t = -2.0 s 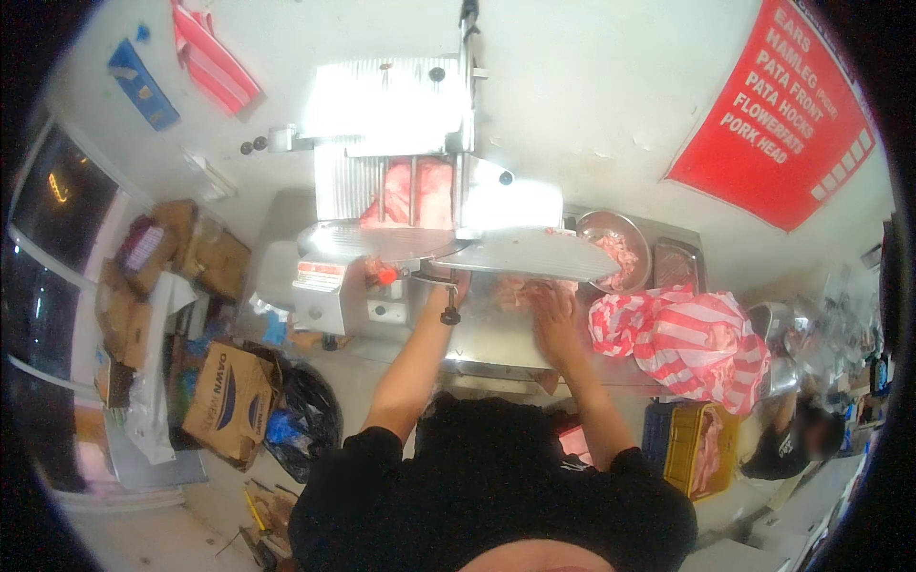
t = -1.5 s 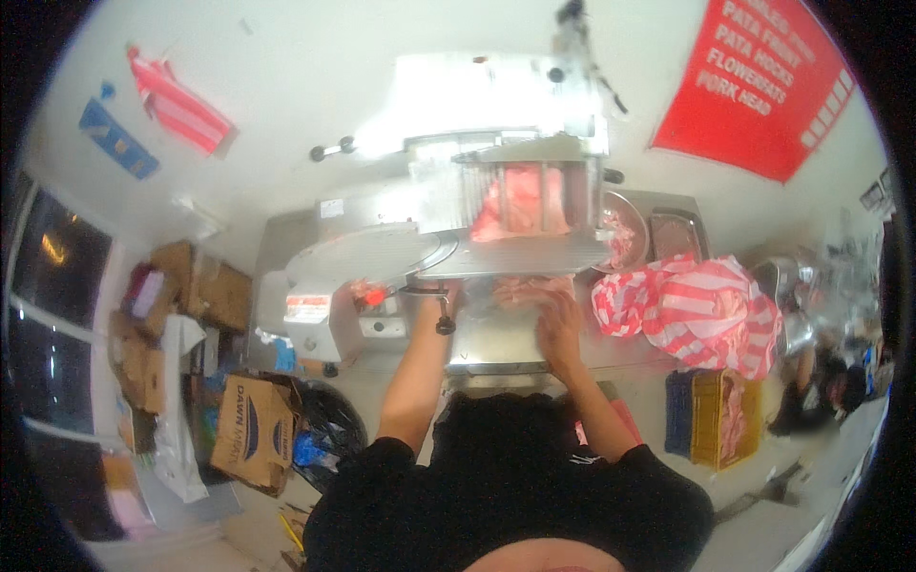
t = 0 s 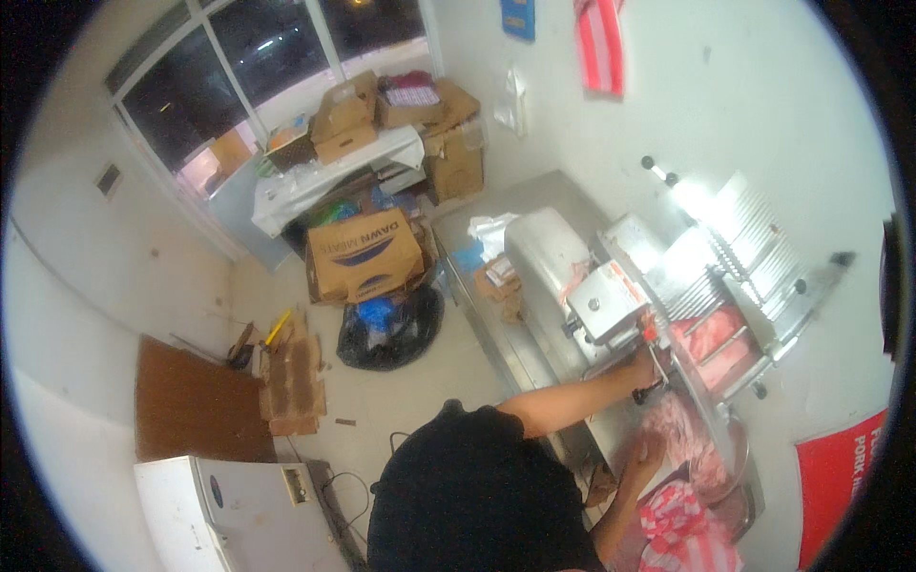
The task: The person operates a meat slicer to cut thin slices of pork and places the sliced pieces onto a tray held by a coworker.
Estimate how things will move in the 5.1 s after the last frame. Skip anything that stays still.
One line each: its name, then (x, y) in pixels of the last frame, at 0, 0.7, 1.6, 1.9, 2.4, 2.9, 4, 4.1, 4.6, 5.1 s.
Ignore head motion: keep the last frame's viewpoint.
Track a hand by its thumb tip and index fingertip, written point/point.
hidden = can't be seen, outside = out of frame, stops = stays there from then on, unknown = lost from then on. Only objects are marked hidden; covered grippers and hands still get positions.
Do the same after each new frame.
handful of thin pork slices: hidden (621, 367) (637, 369) (629, 367) (632, 349) (640, 367) (619, 369) (622, 376) (610, 368) (621, 354)
left hand: (654, 339)/(661, 348) (635, 345)/(637, 359) (646, 350)/(653, 354) (640, 338)/(646, 357) (637, 327)/(645, 333) (648, 345)/(648, 353) (631, 333)/(644, 351) (630, 342)/(641, 362) (620, 332)/(632, 348) (627, 324)/(640, 333)
right hand: (644, 436)/(647, 432) (626, 452)/(634, 447) (625, 451)/(634, 447) (627, 449)/(634, 445) (625, 447)/(632, 444) (627, 448)/(633, 445) (631, 460)/(637, 455) stops

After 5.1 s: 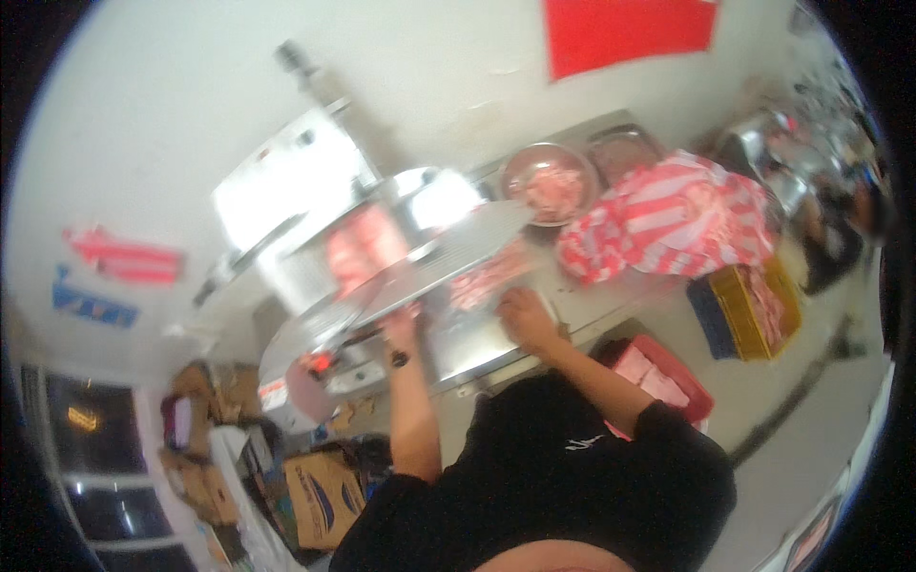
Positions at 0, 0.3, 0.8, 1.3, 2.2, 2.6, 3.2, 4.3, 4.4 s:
handful of thin pork slices: (402, 313) (440, 308) (476, 280) (478, 289) (478, 289) (478, 289) hidden hidden hidden
left hand: (373, 304)/(385, 289) (435, 296)/(440, 293) (473, 286)/(452, 258) (388, 289)/(391, 280) (409, 291)/(403, 280) (397, 284)/(393, 273) (484, 283)/(480, 269) (476, 277)/(471, 277) (476, 277)/(471, 276)

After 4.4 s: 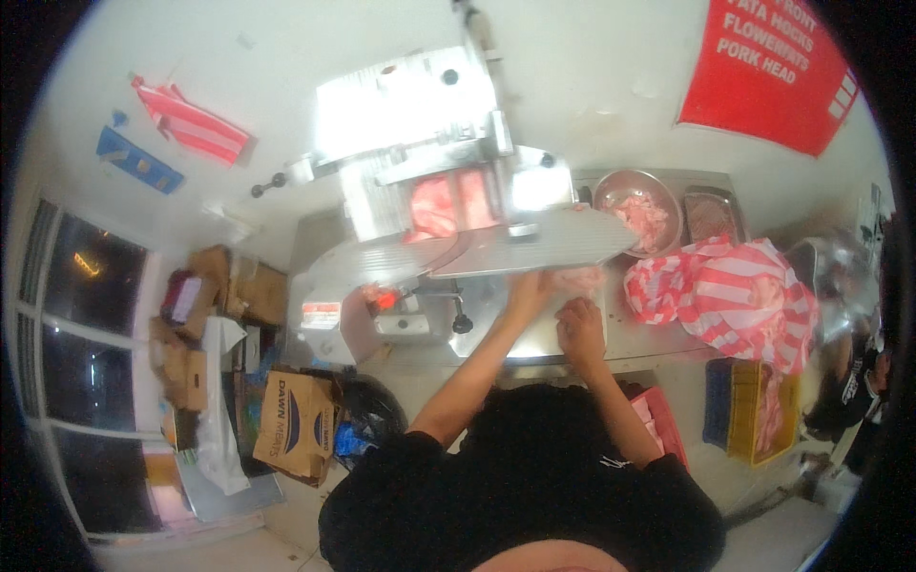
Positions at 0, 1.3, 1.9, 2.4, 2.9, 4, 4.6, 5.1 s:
handful of thin pork slices: hidden hidden hidden hidden hidden (464, 304) (491, 289) (486, 287)
left hand: (551, 270)/(545, 268) (170, 263)/(188, 254) (273, 132)/(301, 131) (187, 246)/(194, 233) (481, 314)/(482, 310) (458, 291)/(470, 287) (477, 262)/(497, 258) (458, 265)/(479, 260)
right hand: (565, 322)/(563, 317) (565, 322)/(563, 317) (570, 320)/(568, 315) (572, 321)/(570, 317) (568, 323)/(565, 319) (493, 275)/(490, 262) (530, 285)/(527, 280) (521, 319)/(512, 302)

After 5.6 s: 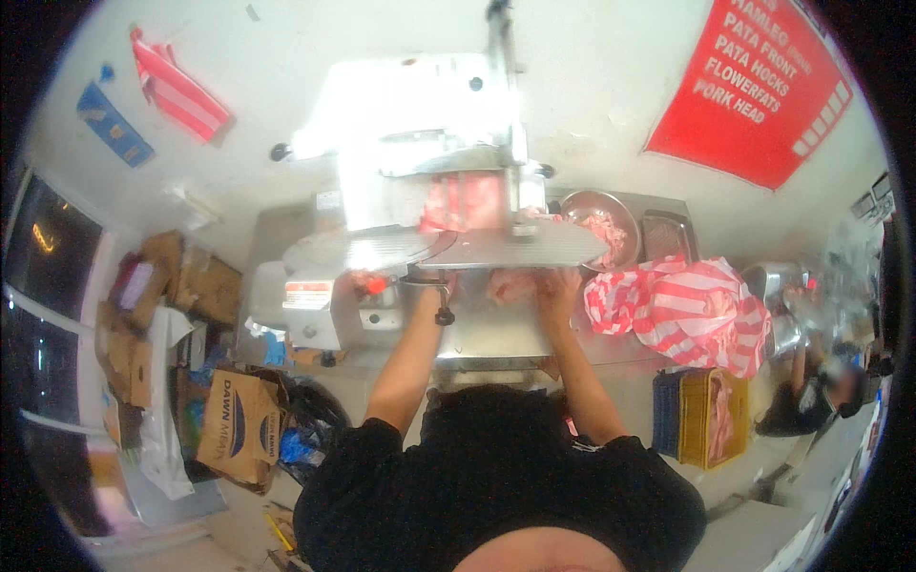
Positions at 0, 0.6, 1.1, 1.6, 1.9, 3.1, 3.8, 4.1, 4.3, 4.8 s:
handful of thin pork slices: (449, 285) (544, 283) (534, 285) stops
handful of thin pork slices: hidden hidden hidden (451, 285) (449, 288) (464, 292) (451, 284) (453, 289) (433, 287) (414, 292)
left hand: (431, 241)/(447, 238) (540, 285)/(538, 275) (422, 258)/(433, 250) (440, 267)/(440, 257) (428, 258)/(441, 255) (454, 275)/(464, 284) (445, 257)/(450, 251) (440, 269)/(448, 260) (428, 271)/(437, 271) (408, 268)/(422, 257)
right hand: (545, 278)/(546, 272) (573, 301)/(579, 292) (550, 319)/(551, 305) (547, 321)/(546, 311) (548, 322)/(546, 313) (544, 325)/(544, 315) (533, 333)/(527, 318) (537, 332)/(537, 320) (519, 329)/(521, 319) (520, 328)/(522, 320)

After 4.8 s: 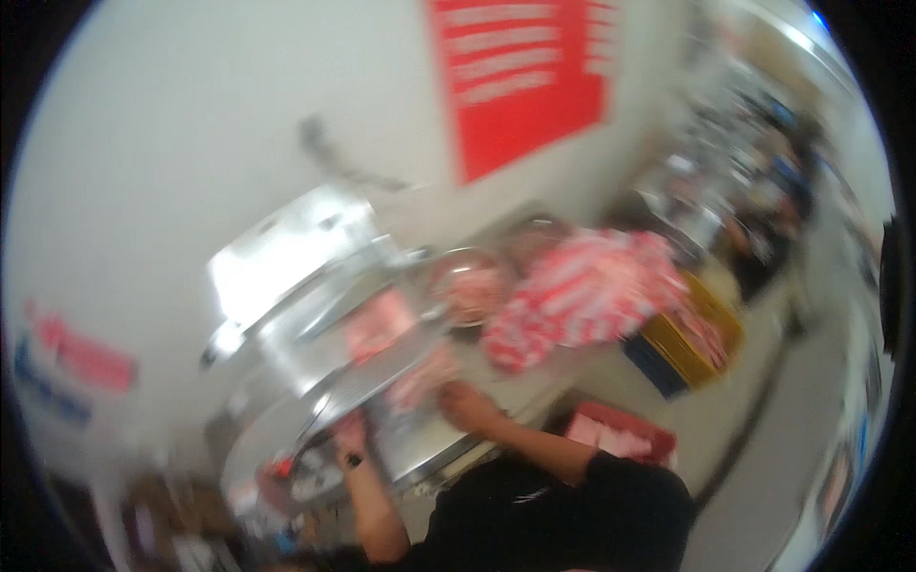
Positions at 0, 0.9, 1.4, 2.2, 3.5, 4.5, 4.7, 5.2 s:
handful of thin pork slices: (349, 428) hidden hidden (460, 361) (445, 370) stops
left hand: (332, 411)/(338, 396) (383, 382)/(389, 374) (357, 399)/(364, 387) (459, 368)/(444, 365) (361, 412)/(375, 402) (367, 388)/(365, 375) (353, 385)/(358, 367) (351, 385)/(353, 372)
right hand: (449, 411)/(447, 404) (472, 390)/(466, 384) (473, 401)/(469, 397) (481, 393)/(479, 369) (529, 394)/(529, 380) (504, 407)/(504, 391) (509, 412)/(516, 392) (509, 407)/(521, 393)

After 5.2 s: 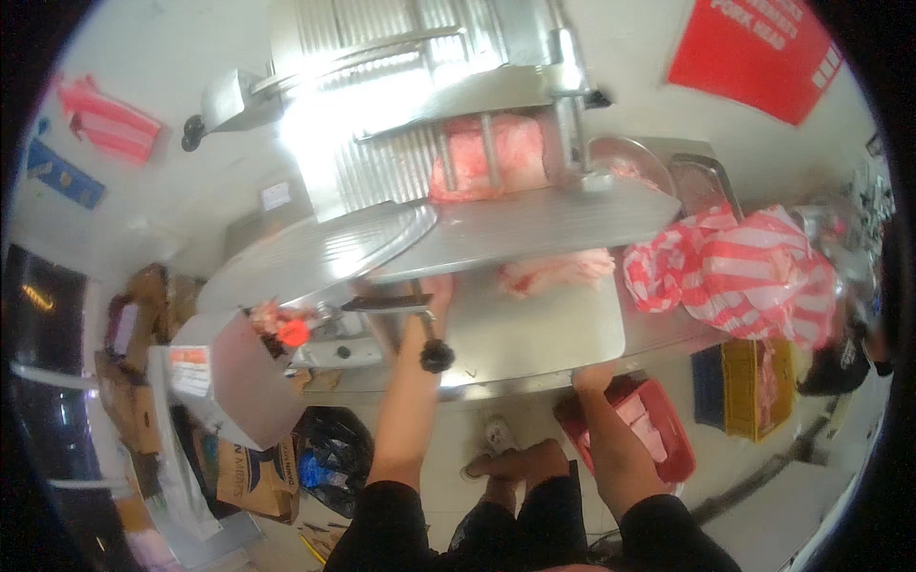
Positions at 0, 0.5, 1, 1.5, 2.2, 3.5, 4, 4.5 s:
ribbed metal slicer carriage: (401, 36) (401, 36) (401, 36) (401, 36) (401, 36) (401, 36) (306, 82) (347, 60)
left hand: (409, 238)/(418, 222) (413, 237)/(424, 220) (402, 242)/(413, 226) (408, 245)/(421, 231) (528, 277)/(526, 261) (250, 474)/(262, 474) (154, 131)/(196, 128) (185, 119)/(218, 137)
right hand: (582, 345)/(600, 334) (586, 345)/(599, 336) (585, 340)/(606, 332) (579, 343)/(601, 332) (584, 342)/(599, 330) (580, 351)/(596, 329) (597, 348)/(603, 333) (715, 178)/(722, 148)

